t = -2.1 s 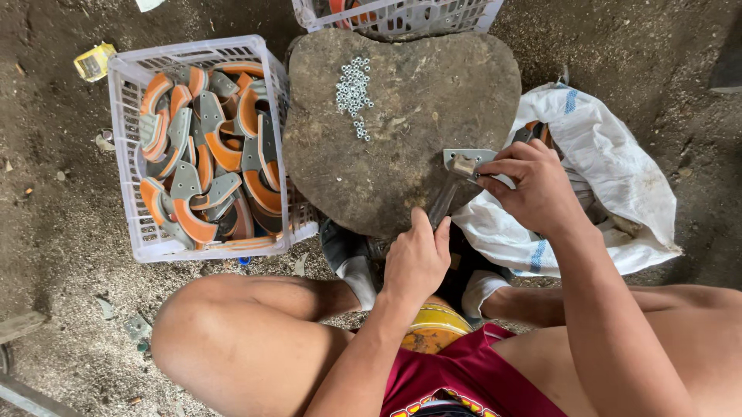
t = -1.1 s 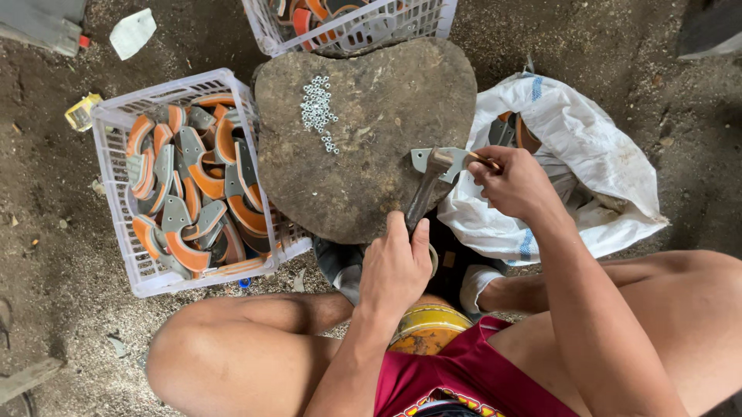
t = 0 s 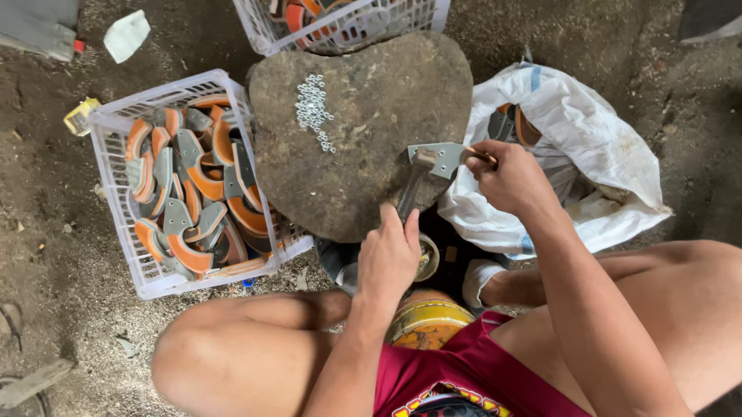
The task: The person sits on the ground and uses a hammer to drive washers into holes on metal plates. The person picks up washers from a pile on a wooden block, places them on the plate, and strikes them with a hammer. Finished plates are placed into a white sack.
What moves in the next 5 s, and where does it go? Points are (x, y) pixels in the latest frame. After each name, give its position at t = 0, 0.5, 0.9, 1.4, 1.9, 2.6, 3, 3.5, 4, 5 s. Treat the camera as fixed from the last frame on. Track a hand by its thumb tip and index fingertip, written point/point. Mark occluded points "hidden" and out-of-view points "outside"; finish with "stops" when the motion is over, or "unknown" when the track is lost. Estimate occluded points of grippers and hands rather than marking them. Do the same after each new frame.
hammer: (413, 184) (422, 196) (418, 199) (419, 199) (422, 195) (422, 196) (420, 201) (400, 181) (418, 179) (383, 187)
gray metal plate with curved orange edge: (453, 156) (388, 160) (388, 160) (388, 160) (413, 177) (424, 179) (435, 156) (444, 154) (451, 151) outside
left hand: (415, 215)/(395, 220) (420, 226)/(403, 236) (415, 229)/(401, 239) (416, 228)/(403, 240) (418, 230)/(401, 237) (420, 229)/(401, 234) (422, 228)/(399, 232) (401, 229)/(391, 227) (417, 225)/(403, 224) (390, 215)/(379, 224)
right hand: (470, 162)/(470, 153) (416, 121)/(418, 113) (326, 121)/(327, 112) (346, 124)/(348, 121) (419, 156)/(410, 147) (419, 157)/(408, 146) (457, 158)/(467, 148) (456, 159)/(461, 153) (456, 160)/(462, 150) (442, 10)/outside

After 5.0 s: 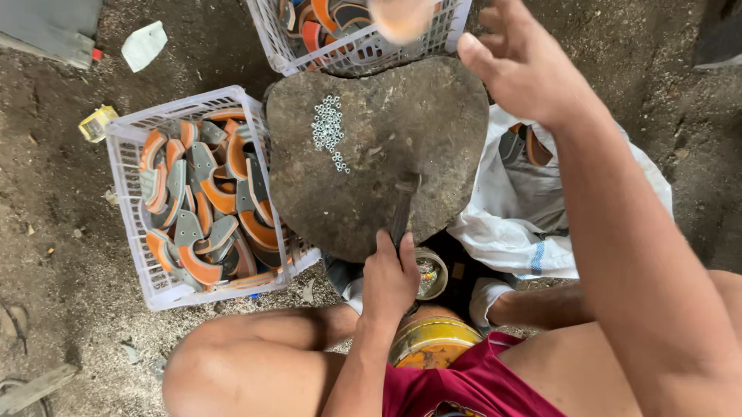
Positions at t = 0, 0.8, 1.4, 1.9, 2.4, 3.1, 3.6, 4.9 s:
hammer: (402, 208) (400, 209) (404, 208) (414, 210) (424, 210) (421, 209) (426, 208) (431, 211)
gray metal plate with curved orange edge: hidden (509, 152) (528, 139) (459, 183) (465, 190) (465, 190) (463, 188) (468, 182)
left hand: (408, 237)/(396, 244) (407, 238)/(396, 248) (410, 236)/(398, 244) (417, 239)/(403, 243) (424, 240)/(407, 246) (421, 239)/(407, 247) (426, 240)/(405, 239) (432, 244)/(414, 246)
right hand: (474, 43)/(481, 10) (504, 178)/(526, 162) (542, 165)/(529, 162) (476, 185)/(476, 183) (392, 137)/(389, 130) (351, 124)/(349, 130) (465, 188)/(459, 179) (477, 190)/(481, 202)

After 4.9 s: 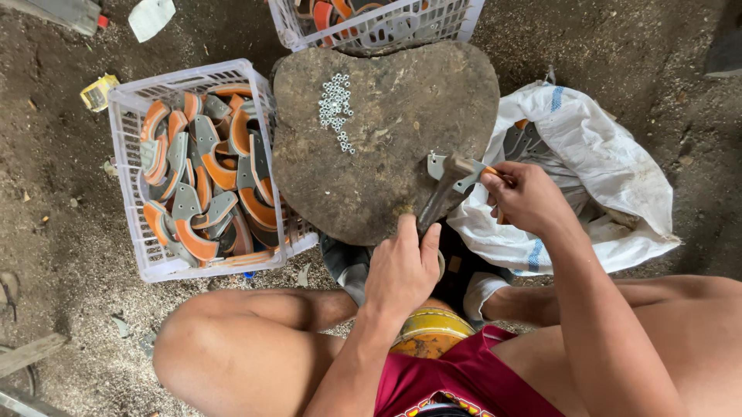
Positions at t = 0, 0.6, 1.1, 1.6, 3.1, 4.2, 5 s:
hammer: (439, 195) (443, 180) (454, 188) (441, 200) (433, 196) (438, 201) (458, 206)
gray metal plate with curved orange edge: (475, 171) (472, 172) (478, 172) (473, 172) (463, 170) (472, 172) (460, 168)
left hand: (438, 227)/(419, 229) (439, 223)/(422, 222) (447, 234)/(431, 231) (440, 227)/(419, 226) (434, 227)/(417, 229) (438, 229)/(419, 234) (446, 252)/(430, 246)
right hand: (485, 178)/(487, 190) (484, 178)/(485, 183) (482, 178)/(483, 183) (484, 179)/(486, 181) (463, 192)/(462, 184) (483, 178)/(484, 174) (486, 177)/(486, 167)

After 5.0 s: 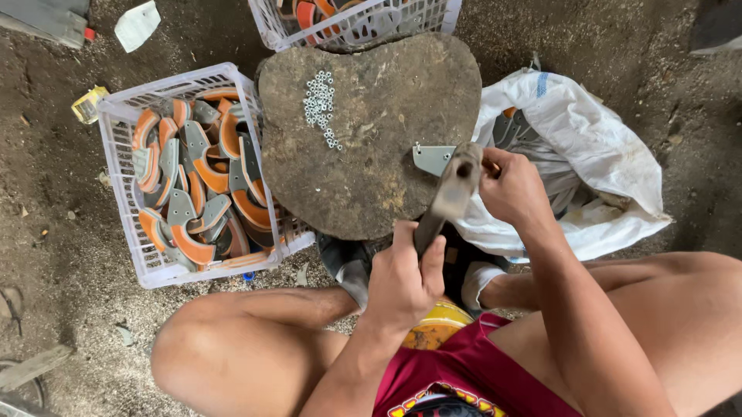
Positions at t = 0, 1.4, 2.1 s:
hammer: (448, 198) (431, 198) (431, 198)
gray metal plate with curved orange edge: (446, 160) (365, 160) (365, 160)
left hand: (438, 244)/(422, 240) (426, 228)/(411, 236) (427, 231)/(410, 237)
right hand: (476, 168)/(476, 158) (342, 100)/(339, 101) (423, 144)/(421, 137)

